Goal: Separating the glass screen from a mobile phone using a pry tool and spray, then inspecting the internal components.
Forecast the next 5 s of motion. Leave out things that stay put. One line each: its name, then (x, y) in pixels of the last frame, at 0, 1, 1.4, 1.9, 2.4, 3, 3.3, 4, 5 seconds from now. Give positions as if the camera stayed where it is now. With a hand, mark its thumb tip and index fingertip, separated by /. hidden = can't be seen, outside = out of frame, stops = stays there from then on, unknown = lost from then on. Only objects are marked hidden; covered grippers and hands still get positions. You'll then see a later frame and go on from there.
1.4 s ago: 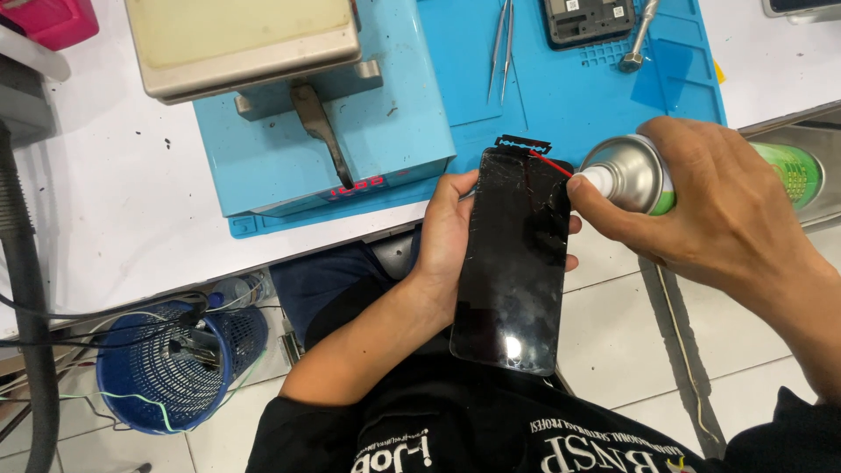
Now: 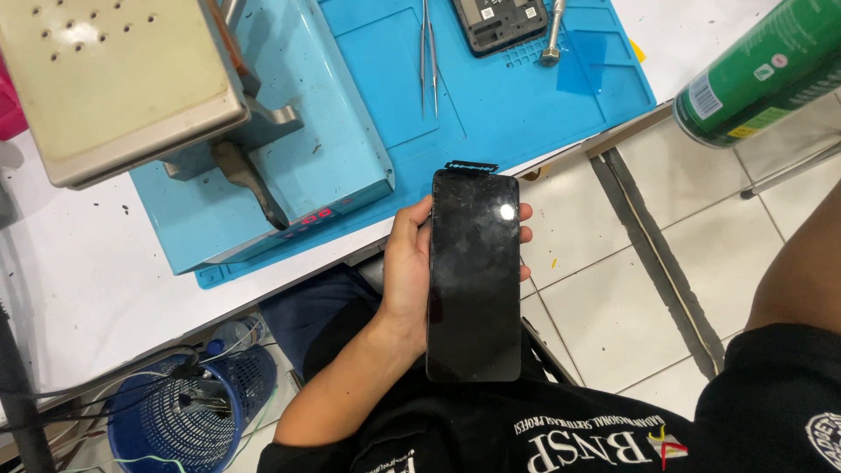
black cracked smartphone: (476, 273) (486, 288) (491, 296) (489, 298) (490, 299) (490, 300) (489, 300) (486, 301) (481, 299)
double-edge razor blade: (472, 168) (499, 194) (489, 197) (498, 204) (499, 203) (504, 209) (504, 210) (504, 211) (503, 221)
left hand: (434, 199)/(509, 193) (452, 222)/(516, 231) (457, 229)/(520, 245) (460, 230)/(535, 243) (461, 231)/(534, 239) (463, 237)/(527, 239) (464, 238)/(526, 233) (466, 243)/(525, 234) (467, 249)/(528, 243)

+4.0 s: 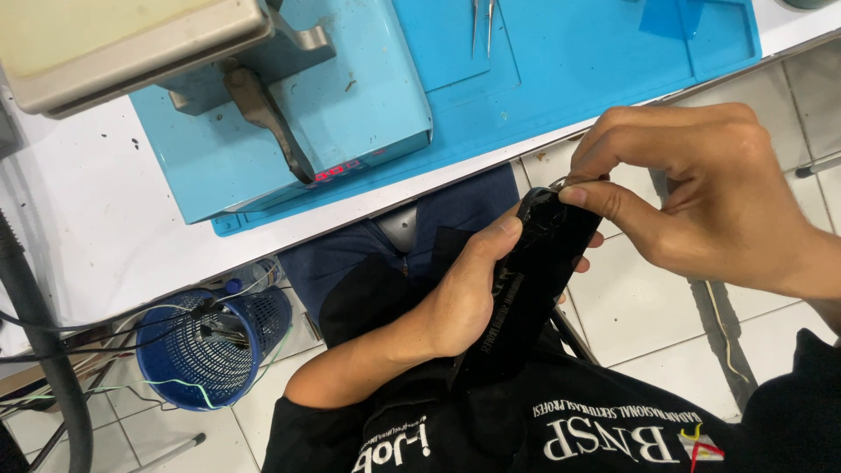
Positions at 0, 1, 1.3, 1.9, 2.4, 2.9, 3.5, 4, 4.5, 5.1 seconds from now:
black cracked smartphone: (530, 282) (528, 282) (527, 282) (529, 283) (528, 283) (529, 284) (529, 285) (527, 282) (515, 271) (512, 271)
double-edge razor blade: (570, 183) (568, 195) (568, 195) (570, 196) (571, 198) (571, 200) (570, 202) (569, 183) (593, 159) (569, 158)
left hand: (517, 216)/(582, 209) (521, 226)/(588, 220) (522, 227)/(589, 221) (523, 229)/(590, 223) (525, 229)/(590, 226) (527, 230)/(591, 223) (527, 231)/(589, 227) (512, 211)/(582, 208) (476, 189)/(572, 191) (470, 189)/(564, 189)
right hand: (556, 189)/(584, 199) (559, 199)/(584, 210) (559, 200)/(590, 213) (560, 200)/(587, 214) (562, 200)/(588, 214) (563, 205)/(588, 217) (564, 204)/(587, 219) (567, 195)/(575, 188) (594, 171)/(594, 137) (588, 160)/(586, 142)

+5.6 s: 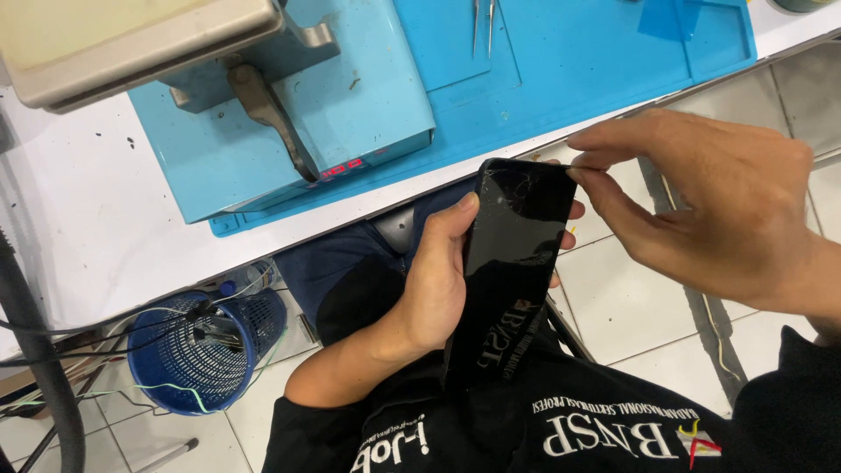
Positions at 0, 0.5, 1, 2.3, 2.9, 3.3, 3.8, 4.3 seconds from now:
black cracked smartphone: (510, 267) (509, 273) (509, 275) (512, 280) (509, 279) (503, 257) (498, 230) (504, 216)
double-edge razor blade: (562, 164) (561, 172) (555, 178) (568, 184) (567, 191) (544, 154) (537, 121) (537, 106)
left hand: (472, 197)/(549, 203) (475, 197)/(558, 195) (478, 203)/(553, 193) (480, 210)/(561, 187) (486, 221)/(560, 187) (470, 182)/(553, 178) (464, 143)/(549, 145) (468, 130)/(553, 131)
right hand: (586, 152)/(582, 144) (560, 170)/(578, 176) (557, 162)/(582, 181) (585, 169)/(588, 176) (577, 179)/(581, 186) (556, 154)/(561, 158) (559, 120)/(569, 126) (557, 113)/(559, 110)

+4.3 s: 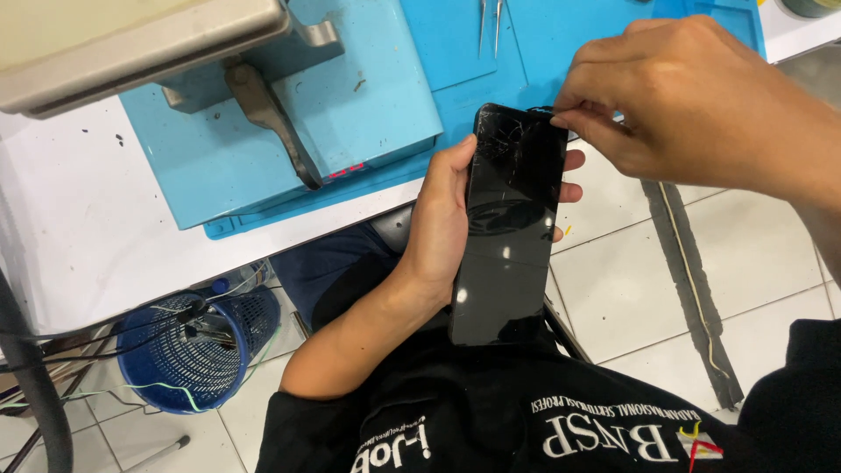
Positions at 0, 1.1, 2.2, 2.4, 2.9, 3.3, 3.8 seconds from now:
right hand: (565, 117)/(567, 115) (544, 104)/(566, 123) (553, 116)/(566, 116) (546, 115)/(562, 116) (540, 115)/(560, 114) stops

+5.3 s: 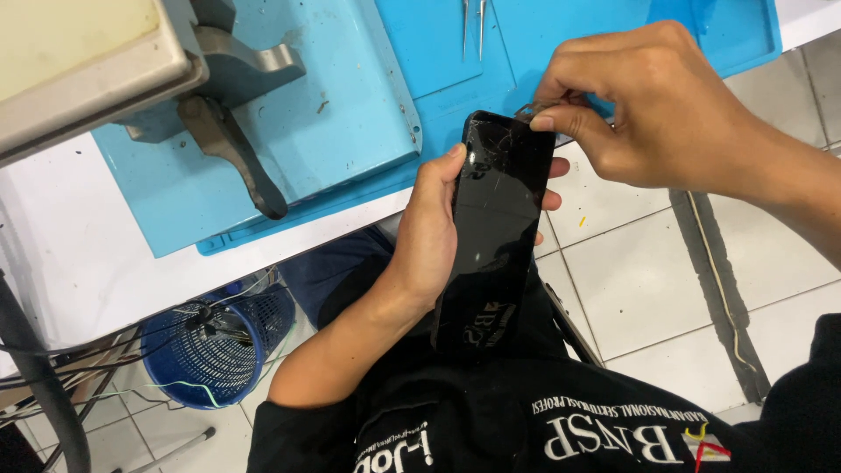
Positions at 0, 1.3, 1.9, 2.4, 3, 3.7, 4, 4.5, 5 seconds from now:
black cracked smartphone: (494, 229) (499, 231) (496, 231) (499, 230) (494, 236) (570, 200) (594, 219) (605, 143) (580, 169)
double-edge razor blade: (531, 112) (538, 112) (541, 111) (539, 112) (570, 88) (660, 46) stops
left hand: (463, 144)/(546, 141) (464, 148)/(550, 146) (464, 147)/(548, 144) (465, 147)/(550, 146) (463, 149)/(551, 143) (471, 143)/(591, 93) (468, 131)/(620, 41) (623, 276)/(623, 100) (564, 263)/(567, 87)
right hand: (535, 112)/(556, 120) (538, 122)/(547, 123) (546, 127)/(543, 124) (560, 121)/(572, 127) (584, 93)/(593, 95) (665, 221)/(526, 221) (704, 320)/(513, 260) (582, 277)/(638, 156) (586, 292)/(699, 156)

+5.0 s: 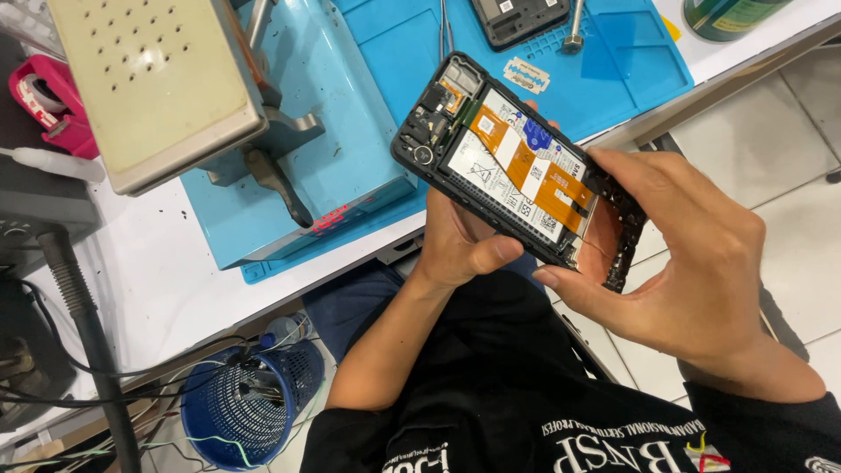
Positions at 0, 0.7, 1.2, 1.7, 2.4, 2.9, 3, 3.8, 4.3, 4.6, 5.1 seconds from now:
black cracked smartphone: (520, 173) (578, 110) (556, 119) (524, 116) (507, 125) (512, 118) (512, 117) (531, 113) (541, 106) (561, 103) (586, 95)
left hand: (517, 242)/(507, 121) (569, 196)/(486, 77) (598, 247)/(482, 78) (578, 240)/(478, 72) (568, 244)/(506, 89) (562, 237)/(513, 93) (561, 236)/(506, 86) (565, 207)/(526, 89) (572, 208)/(527, 88) (585, 206)/(518, 87) (595, 214)/(521, 93)
right hand: (541, 266)/(598, 154) (635, 194)/(577, 134) (585, 194)/(578, 88) (557, 201)/(584, 83) (539, 220)/(596, 87) (538, 210)/(618, 78) (540, 209)/(621, 79) (575, 220)/(647, 91) (583, 219)/(654, 102) (591, 216)/(616, 106) (609, 217)/(609, 112)

